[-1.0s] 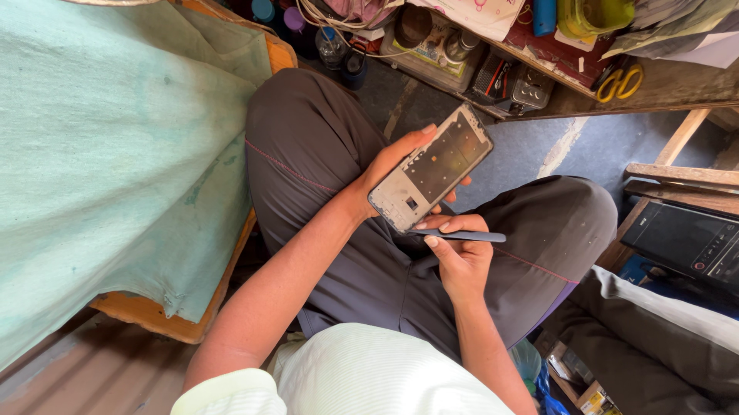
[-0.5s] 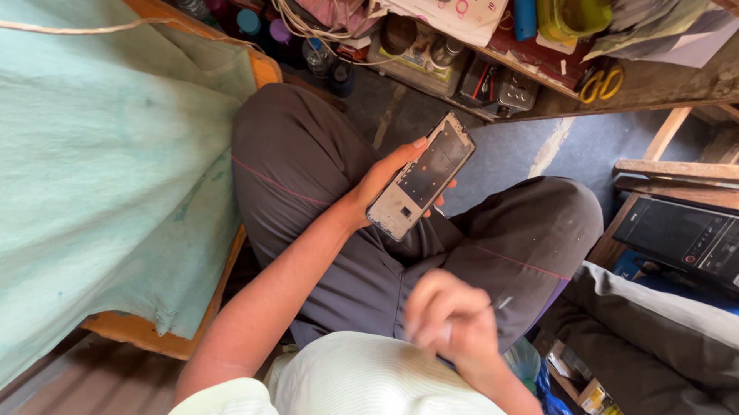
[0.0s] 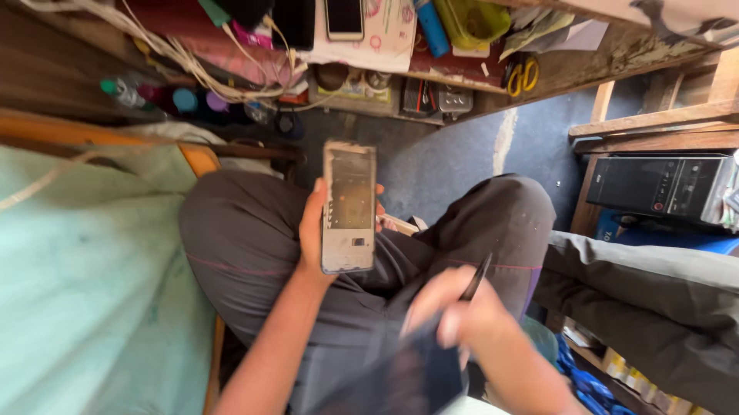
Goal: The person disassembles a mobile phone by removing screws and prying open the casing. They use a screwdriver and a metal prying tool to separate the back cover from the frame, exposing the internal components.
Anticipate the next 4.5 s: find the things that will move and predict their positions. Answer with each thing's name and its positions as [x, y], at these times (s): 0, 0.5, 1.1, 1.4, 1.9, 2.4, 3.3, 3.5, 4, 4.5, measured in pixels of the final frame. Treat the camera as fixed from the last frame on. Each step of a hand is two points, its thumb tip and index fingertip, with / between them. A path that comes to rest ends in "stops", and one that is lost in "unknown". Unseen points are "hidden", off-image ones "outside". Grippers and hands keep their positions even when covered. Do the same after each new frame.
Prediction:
phone frame with black and grey inner panel: [349, 207] [343, 195] [345, 196] [343, 194] [407, 92] [389, 108] [437, 135] [438, 137] stops
black tweezers: [476, 282] [426, 68] hidden hidden hidden hidden hidden hidden hidden hidden
dark blue smartphone: [393, 376] [393, 45] [380, 21] stops
teal glue bottle with needle tip: hidden hidden hidden hidden outside outside [483, 301] [478, 302] [474, 302] [482, 296]
left hand: [323, 182]/[367, 174] [306, 182]/[353, 163] [308, 181]/[354, 161] [302, 182]/[348, 158] [326, 74]/[434, 26] [317, 79]/[418, 45] [375, 130]/[454, 98] [379, 139]/[453, 101] unknown
right hand: [450, 329]/[429, 320] [407, 44]/[406, 49] [400, 24]/[411, 1] [404, 41]/[406, 13] outside unknown

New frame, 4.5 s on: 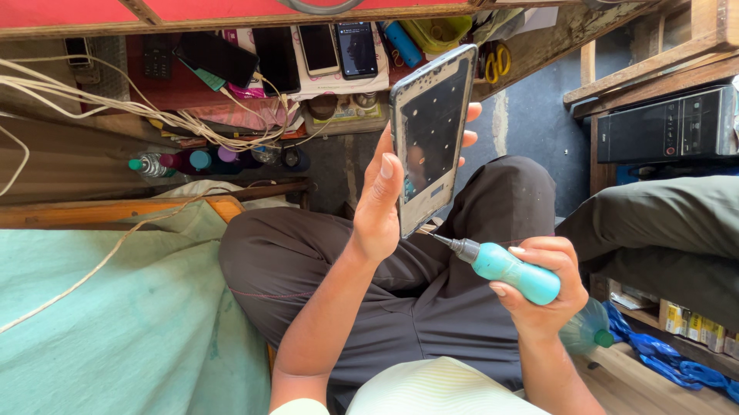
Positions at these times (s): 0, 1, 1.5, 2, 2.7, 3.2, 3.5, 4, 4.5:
phone frame with black and grey inner panel: [432, 141] [429, 143] [429, 164] [461, 215] stops
teal glue bottle with needle tip: [506, 270] [530, 253] [586, 212] [604, 192] [591, 193] [588, 207] [585, 211] [579, 223] [572, 238]
left hand: [387, 160]/[435, 107] [382, 159]/[435, 112] [395, 133]/[430, 94] [447, 188]/[462, 106] [456, 201]/[471, 117] [466, 205]/[474, 118] stops
right hand: [487, 282]/[518, 252] [511, 263]/[543, 243] [577, 226]/[595, 205] [583, 201]/[610, 180] [568, 199]/[599, 182] [560, 212]/[599, 195] [558, 214]/[596, 199] [552, 229]/[589, 211] [547, 244]/[583, 225]

